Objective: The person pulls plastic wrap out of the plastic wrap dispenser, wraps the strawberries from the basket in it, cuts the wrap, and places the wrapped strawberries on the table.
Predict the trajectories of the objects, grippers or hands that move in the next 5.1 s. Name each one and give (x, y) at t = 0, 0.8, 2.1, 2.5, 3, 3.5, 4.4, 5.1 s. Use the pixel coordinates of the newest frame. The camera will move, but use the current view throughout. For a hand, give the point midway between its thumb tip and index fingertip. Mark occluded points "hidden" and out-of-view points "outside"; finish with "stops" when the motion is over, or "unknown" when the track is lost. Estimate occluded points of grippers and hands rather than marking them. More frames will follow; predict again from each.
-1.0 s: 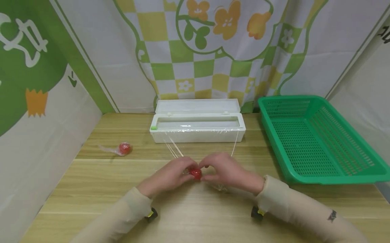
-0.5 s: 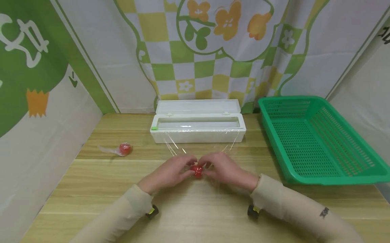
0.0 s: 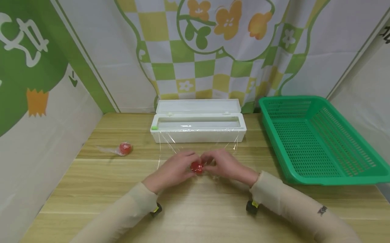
red strawberry: (197, 167) (194, 162) (197, 157) (197, 154) (196, 156) (196, 157) stops
sheet of clear plastic wrap: (199, 148) (197, 145) (198, 143) (198, 142) (197, 142) (193, 147) (191, 148) (179, 148)
left hand: (195, 170) (195, 162) (192, 158) (193, 155) (191, 154) (172, 143) (156, 136) (154, 136)
right hand: (195, 165) (191, 161) (191, 157) (192, 154) (191, 155) (190, 156) (190, 156) (182, 138)

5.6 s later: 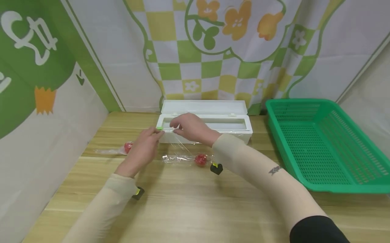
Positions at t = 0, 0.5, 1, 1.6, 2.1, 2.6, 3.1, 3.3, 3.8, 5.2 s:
green slide cutter of the dispenser: (160, 128) (160, 128) (160, 129) (169, 128) (177, 127) (199, 129) (214, 129) (225, 129) (237, 128) (249, 129)
right hand: (168, 130) (155, 128) (156, 129) (162, 128) (174, 128) (195, 127) (212, 127) (221, 127) (234, 127) (241, 125)

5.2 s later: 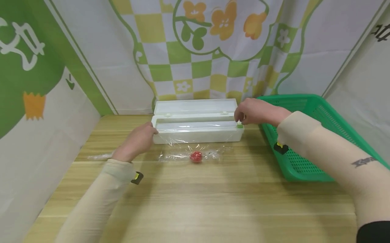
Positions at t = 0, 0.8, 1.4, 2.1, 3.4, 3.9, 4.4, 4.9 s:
red strawberry: (196, 157) (197, 157) (197, 160) (206, 176) (205, 178) (205, 178) (205, 174) (206, 173)
sheet of clear plastic wrap: (193, 150) (188, 150) (188, 150) (199, 166) (204, 169) (206, 170) stops
left hand: (149, 136) (148, 135) (147, 131) (182, 159) (200, 178) (200, 178) (200, 173) (200, 175)
right hand: (233, 123) (192, 157) (190, 162) (200, 176) (201, 177) (202, 175) (203, 173) (204, 172)

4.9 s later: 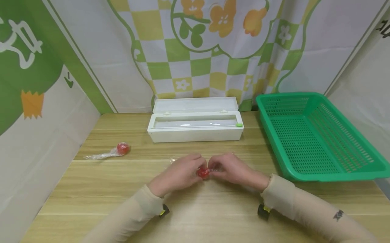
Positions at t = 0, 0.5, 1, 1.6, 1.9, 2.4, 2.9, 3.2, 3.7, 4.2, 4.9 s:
red strawberry: (204, 173) (202, 167) (203, 164) (204, 156) (205, 155) (201, 152) (198, 150) (197, 149) (196, 146) (196, 145) (203, 141)
sheet of clear plastic wrap: (205, 171) (206, 167) (206, 165) (209, 156) (211, 155) (210, 151) (207, 150) (205, 149) (203, 146) (203, 146) (210, 147)
left hand: (198, 174) (197, 165) (199, 166) (205, 157) (206, 154) (202, 151) (202, 150) (202, 148) (200, 146) (198, 146) (202, 140)
right hand: (203, 171) (203, 167) (203, 164) (203, 155) (204, 154) (204, 152) (207, 150) (209, 149) (207, 150) (206, 149) (208, 146)

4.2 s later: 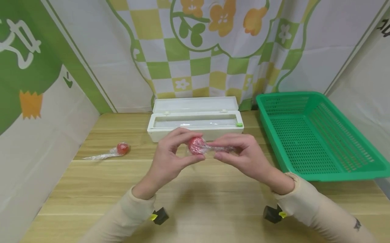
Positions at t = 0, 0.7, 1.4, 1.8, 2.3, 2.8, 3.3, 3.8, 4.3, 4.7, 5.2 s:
red strawberry: (196, 145) (203, 141) (204, 142) (205, 142) (207, 145) (208, 145) (207, 148) (207, 149) (211, 150) (213, 147) (210, 149)
sheet of clear plastic wrap: (203, 146) (209, 147) (210, 148) (211, 149) (211, 150) (212, 150) (211, 151) (210, 151) (215, 156) (213, 150) (216, 156)
left hand: (198, 146) (202, 140) (201, 143) (202, 141) (202, 141) (204, 140) (205, 142) (205, 141) (204, 145) (205, 143) (207, 148)
right hand: (206, 150) (208, 146) (211, 145) (211, 145) (213, 146) (211, 143) (209, 146) (211, 148) (212, 149) (213, 145) (211, 149)

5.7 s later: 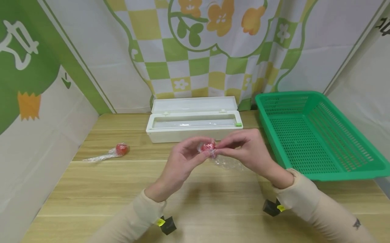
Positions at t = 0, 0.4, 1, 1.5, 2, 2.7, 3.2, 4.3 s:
sheet of clear plastic wrap: (216, 156) (219, 159) (218, 157) (218, 165) (218, 166) (217, 166) (214, 164) (214, 161)
right hand: (211, 149) (212, 150) (211, 146) (211, 150) (210, 150) (213, 146) (218, 156) (209, 164)

